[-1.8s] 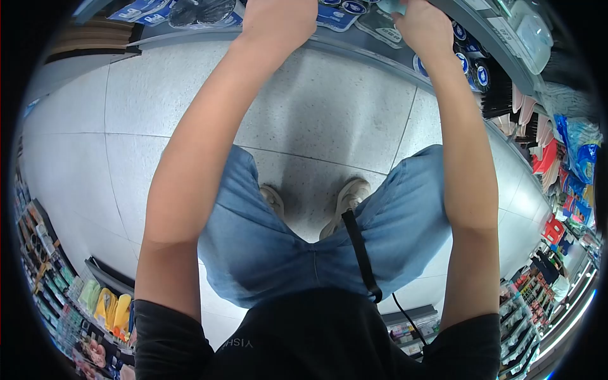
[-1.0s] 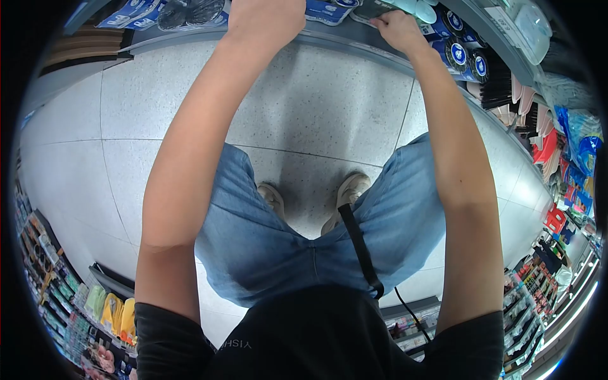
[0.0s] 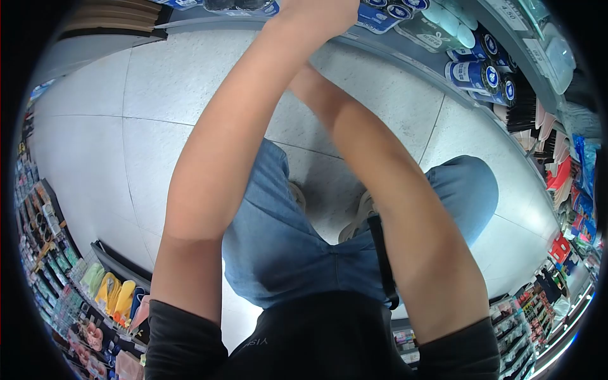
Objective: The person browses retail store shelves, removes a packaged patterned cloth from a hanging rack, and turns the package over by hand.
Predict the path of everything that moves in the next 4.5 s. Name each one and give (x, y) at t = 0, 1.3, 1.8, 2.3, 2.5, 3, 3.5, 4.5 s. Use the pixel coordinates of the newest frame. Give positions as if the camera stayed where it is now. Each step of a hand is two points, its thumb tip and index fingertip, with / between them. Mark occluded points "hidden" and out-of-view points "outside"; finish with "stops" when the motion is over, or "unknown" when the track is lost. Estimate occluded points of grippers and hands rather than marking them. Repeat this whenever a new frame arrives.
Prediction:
right hand: (252, 55)/(251, 37) (445, 47)/(451, 23) (451, 51)/(454, 32) (456, 54)/(456, 36) (449, 54)/(453, 31) (452, 39)/(452, 37) (455, 36)/(452, 42) (447, 31)/(451, 44)

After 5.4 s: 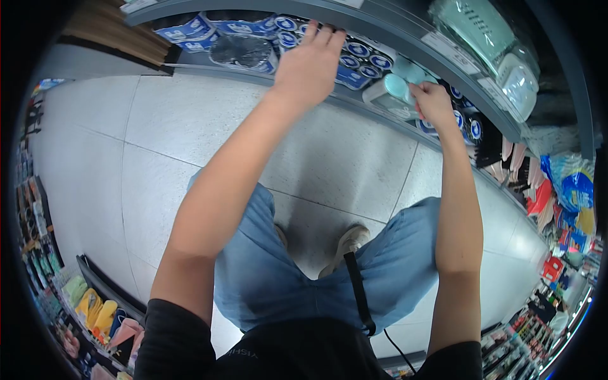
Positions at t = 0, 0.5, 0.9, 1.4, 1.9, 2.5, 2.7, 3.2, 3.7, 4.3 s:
gray multipack with teal lids: (393, 96) (394, 98) (395, 96) (407, 98) stops
left hand: (322, 58)/(342, 29) (323, 64)/(344, 29) (322, 65)/(339, 30) (331, 56)/(340, 30) (337, 62)/(354, 34) (255, 301)/(248, 290) outside outside outside outside
right hand: (412, 86)/(415, 99) (411, 85)/(416, 99) (411, 85)/(414, 99) (415, 237)/(422, 229) (445, 281)/(442, 271) outside outside outside outside outside

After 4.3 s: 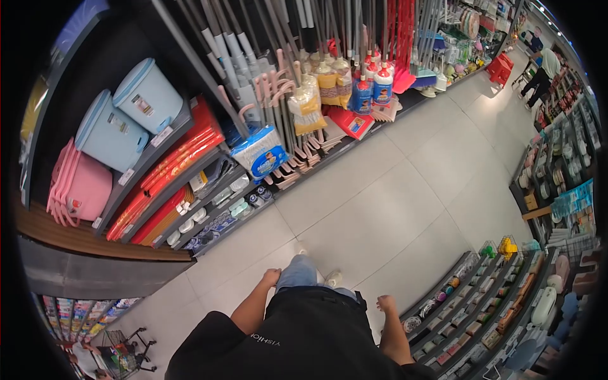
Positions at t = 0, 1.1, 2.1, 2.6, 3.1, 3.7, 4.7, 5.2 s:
left hand: (279, 269)/(281, 275) (386, 146)/(386, 148) (432, 139)/(428, 140) (444, 79)/(443, 81) (447, 92)/(446, 94) (472, 87)/(471, 88) (475, 67)/(473, 68) (488, 70)/(487, 71)
right hand: (378, 298)/(376, 300) (439, 222)/(436, 225) (484, 152)/(483, 155) (493, 134)/(491, 136) (498, 123)/(496, 127) (505, 100)/(504, 103) (510, 98)/(509, 101) (513, 88)/(513, 91)

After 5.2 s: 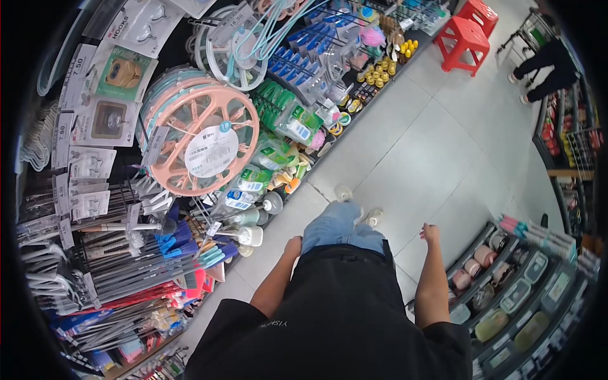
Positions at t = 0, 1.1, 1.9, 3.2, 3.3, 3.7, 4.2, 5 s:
left hand: (301, 241)/(302, 241) (362, 230)/(361, 225) (417, 222)/(412, 218) (472, 188)/(467, 187) (472, 174)/(466, 173) (468, 123)/(462, 123) (473, 127)/(468, 127) (471, 119)/(466, 120)
right hand: (424, 222)/(422, 229) (401, 103)/(406, 106) (406, 105)/(410, 106) (463, 87)/(466, 90) (460, 69)/(463, 72) (463, 52)/(468, 56) (454, 46)/(459, 48) outside

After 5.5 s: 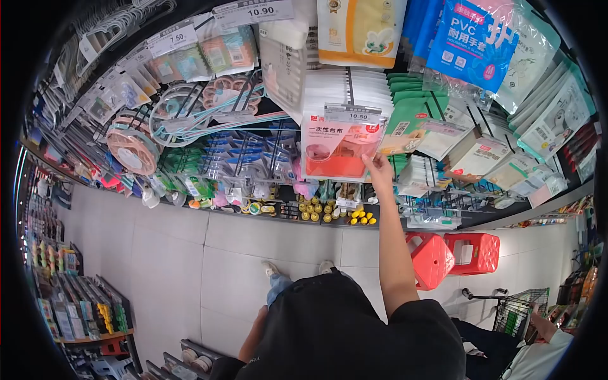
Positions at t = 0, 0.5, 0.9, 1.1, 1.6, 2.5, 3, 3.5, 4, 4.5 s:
packaged beige striped cloth: (283, 71) (283, 71) (283, 71) (283, 71) (280, 69) (283, 59) (299, 53) (289, 60) (266, 59) (267, 58)
right hand: (365, 156)/(368, 154) (355, 167)/(365, 159) (364, 173)/(375, 168) (327, 188)/(329, 183) (269, 111)/(295, 83) (268, 50)/(304, 33) (297, 34)/(319, 36) (283, 40)/(305, 43) (264, 73)/(295, 60) (267, 170)/(267, 181)

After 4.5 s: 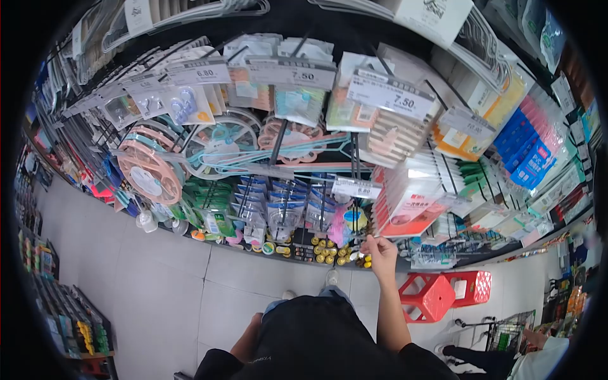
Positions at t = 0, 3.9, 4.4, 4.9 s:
white price tag in clear holder: (357, 189) (353, 185) (348, 175) (348, 175)
right hand: (370, 238)/(367, 247) (376, 205)/(369, 203) (366, 231)/(361, 231) (359, 315)/(359, 314)

